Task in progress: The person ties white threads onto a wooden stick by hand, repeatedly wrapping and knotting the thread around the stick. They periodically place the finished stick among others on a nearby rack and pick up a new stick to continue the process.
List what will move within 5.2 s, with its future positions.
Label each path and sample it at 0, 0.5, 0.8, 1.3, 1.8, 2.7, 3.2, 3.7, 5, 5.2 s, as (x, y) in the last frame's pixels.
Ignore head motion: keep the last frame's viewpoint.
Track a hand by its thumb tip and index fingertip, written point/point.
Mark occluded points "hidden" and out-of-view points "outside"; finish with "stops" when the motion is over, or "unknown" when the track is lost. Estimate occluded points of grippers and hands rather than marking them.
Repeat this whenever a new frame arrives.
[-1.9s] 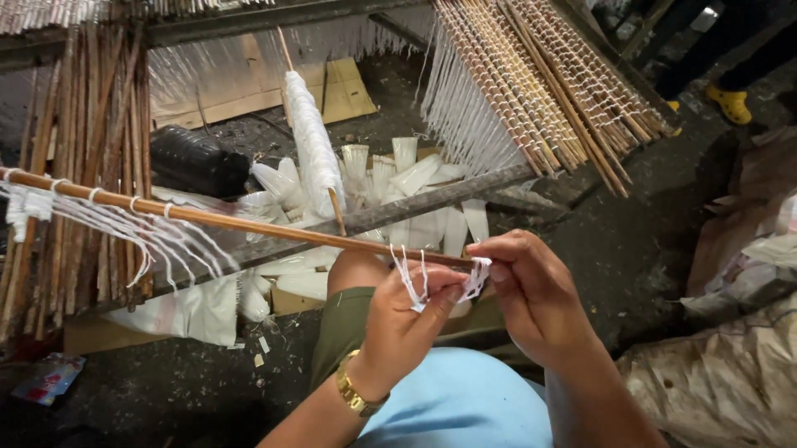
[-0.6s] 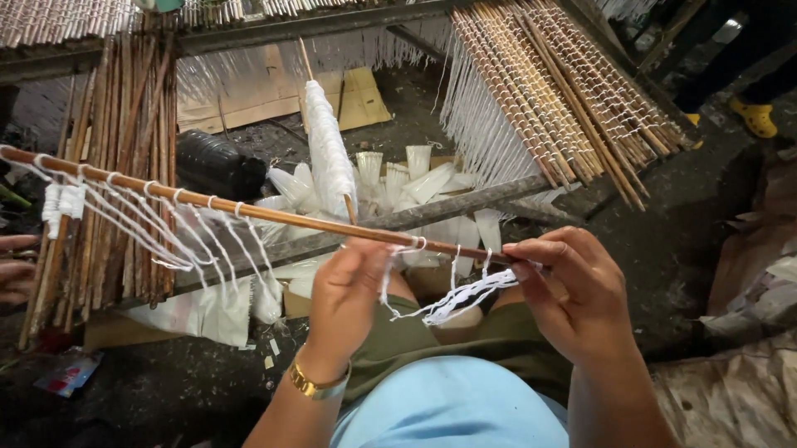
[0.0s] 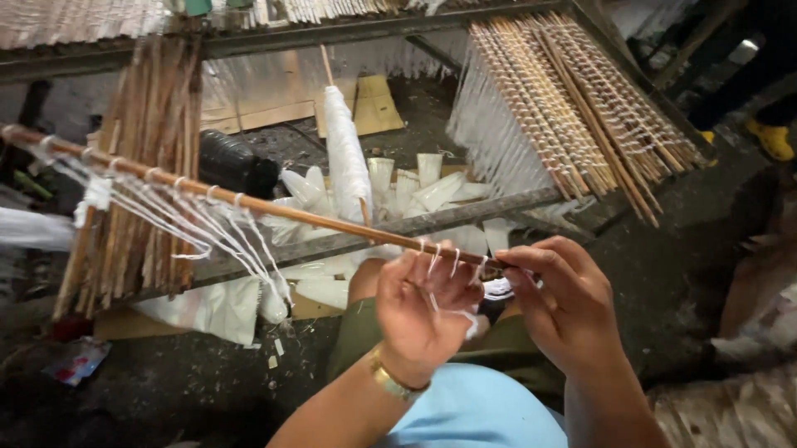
wooden stick with hanging white threads: (255, 204) (303, 201) (348, 189) (316, 183) (302, 205) (297, 203) (302, 200) (300, 212) (302, 197) (303, 188)
left hand: (411, 257)/(420, 278) (326, 238)/(334, 256) (314, 244)/(335, 269) (443, 292)/(448, 290) (515, 302)/(504, 271) (505, 290)/(507, 282) (467, 268)/(487, 269) (471, 266)/(485, 262) (459, 264)/(449, 253) (426, 242)/(427, 243)
right hand: (514, 270)/(504, 254) (559, 259)/(550, 249) (600, 243)/(589, 228) (589, 247)/(570, 228) (548, 271)/(520, 258) (519, 277)/(522, 259) (550, 265)/(528, 259) (526, 277)/(524, 258) (542, 270)/(529, 250) (543, 268)/(529, 248)

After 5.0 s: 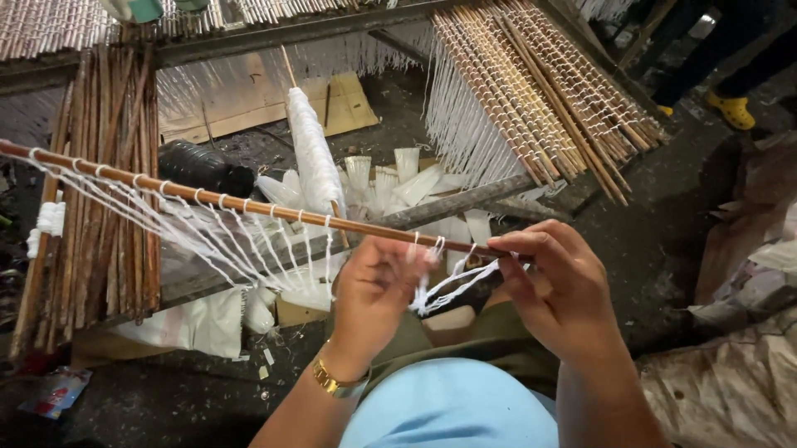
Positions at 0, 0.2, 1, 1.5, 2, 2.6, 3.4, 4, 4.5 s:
wooden stick with hanging white threads: (255, 208) (256, 199) (263, 142) (246, 176) (255, 197) (246, 199) (92, 332) (51, 354) (82, 343)
left hand: (427, 262)/(416, 252) (392, 243)/(394, 244) (344, 260)/(364, 285) (474, 279)/(467, 246) (458, 262)/(463, 252) (471, 273)/(475, 250) (211, 306)/(234, 292) (192, 322)/(219, 303) (208, 318)/(233, 302)
right hand: (508, 262)/(494, 243) (508, 260)/(493, 241) (539, 215)/(528, 204) (530, 238)/(498, 225) (495, 255)/(494, 238) (501, 254)/(496, 238) (383, 219)/(380, 221) (343, 210)/(346, 213) (354, 210)/(342, 205)

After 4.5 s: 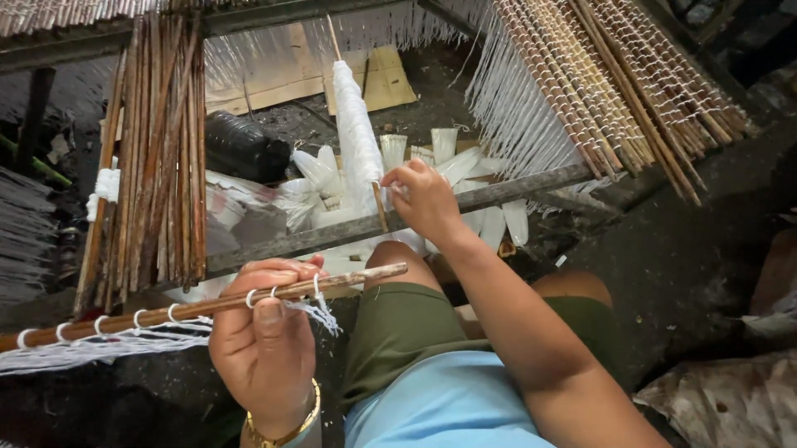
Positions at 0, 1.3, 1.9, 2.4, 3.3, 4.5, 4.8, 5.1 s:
wooden stick with hanging white threads: (149, 317) (153, 313) (155, 314) (150, 317) (143, 320) (173, 295) (219, 290) (225, 278)
single white thread: hidden hidden hidden hidden hidden (434, 320) (448, 328) (459, 298)
left hand: (266, 301)/(288, 285) (272, 299)/(295, 284) (277, 300)/(298, 285) (278, 296)/(297, 282) (271, 301)/(292, 287) (317, 280)/(333, 269) (365, 287)/(384, 274) (388, 286)/(407, 273)
right hand: (397, 192)/(386, 186) (390, 192)/(381, 192) (379, 189)/(381, 189) (380, 192)/(378, 190) (379, 244)/(368, 200) (519, 348)/(514, 359) (500, 288)/(502, 283) (509, 278)/(516, 268)

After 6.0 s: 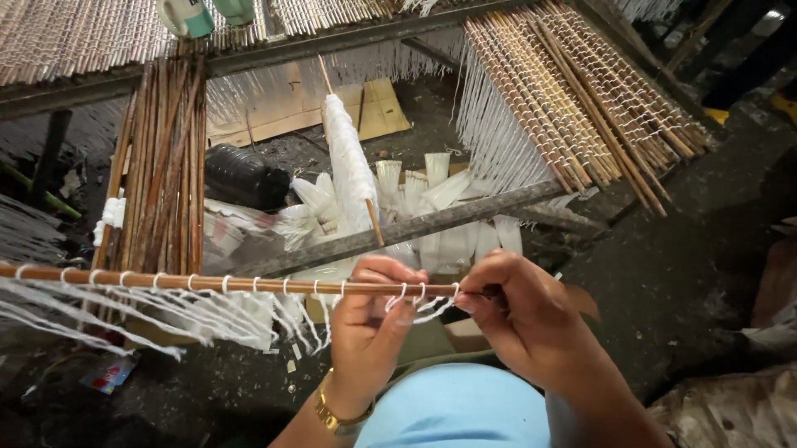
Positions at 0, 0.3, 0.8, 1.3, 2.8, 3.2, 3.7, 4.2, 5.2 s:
wooden stick with hanging white threads: (230, 284) (219, 264) (223, 255) (272, 125) (501, 95) (509, 96) (512, 110) stops
single white thread: (435, 314) (434, 306) (453, 305) (492, 256) hidden hidden hidden hidden hidden
left hand: (405, 298)/(413, 286) (385, 291)/(398, 312) (391, 285)/(415, 288) (393, 271)/(411, 298) (406, 315)/(408, 332) (402, 316)/(403, 333) (405, 316)/(405, 334) (411, 318)/(413, 331) (420, 329)/(418, 344)
right hand: (464, 299)/(468, 293) (462, 297)/(445, 284) (476, 289)/(462, 276) (561, 209)/(531, 200) (537, 180)/(528, 165) (544, 171)/(548, 173) (608, 160)/(623, 141) (486, 186)/(490, 169) (360, 230)/(369, 195)

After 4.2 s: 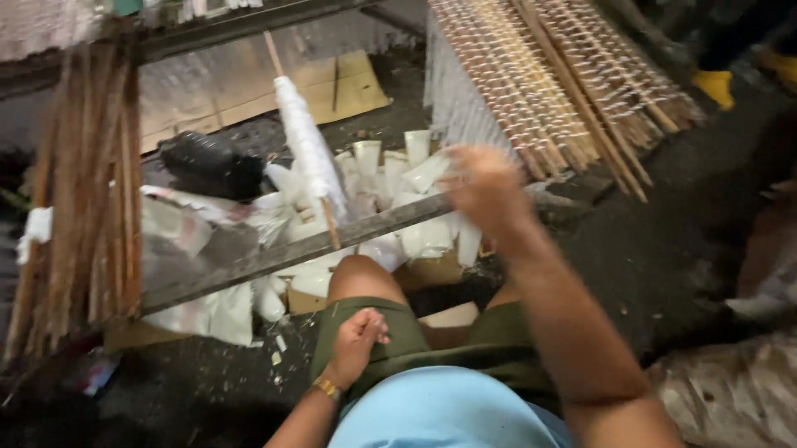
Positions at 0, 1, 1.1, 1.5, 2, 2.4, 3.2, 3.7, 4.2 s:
small bundle of white threads: hidden hidden hidden hidden hidden hidden (439, 328) (431, 327) (379, 305)
bare wooden stick: hidden hidden hidden hidden hidden hidden hidden (584, 82) (634, 99)
left hand: (378, 318)/(381, 330) (382, 334)/(381, 348) (383, 334)/(380, 349) (381, 335)/(380, 349) (306, 209)/(291, 190) (321, 199)/(326, 187) (390, 281)/(394, 242) (432, 322)/(446, 310) (364, 275)/(394, 258)
right hand: (445, 177)/(449, 158) (309, 231)/(319, 191) (309, 231)/(320, 201) (308, 232)/(326, 212) (325, 265)/(314, 222) (317, 257)/(314, 231) (442, 310)/(434, 303) (638, 163)/(642, 143) (690, 188)/(686, 163)

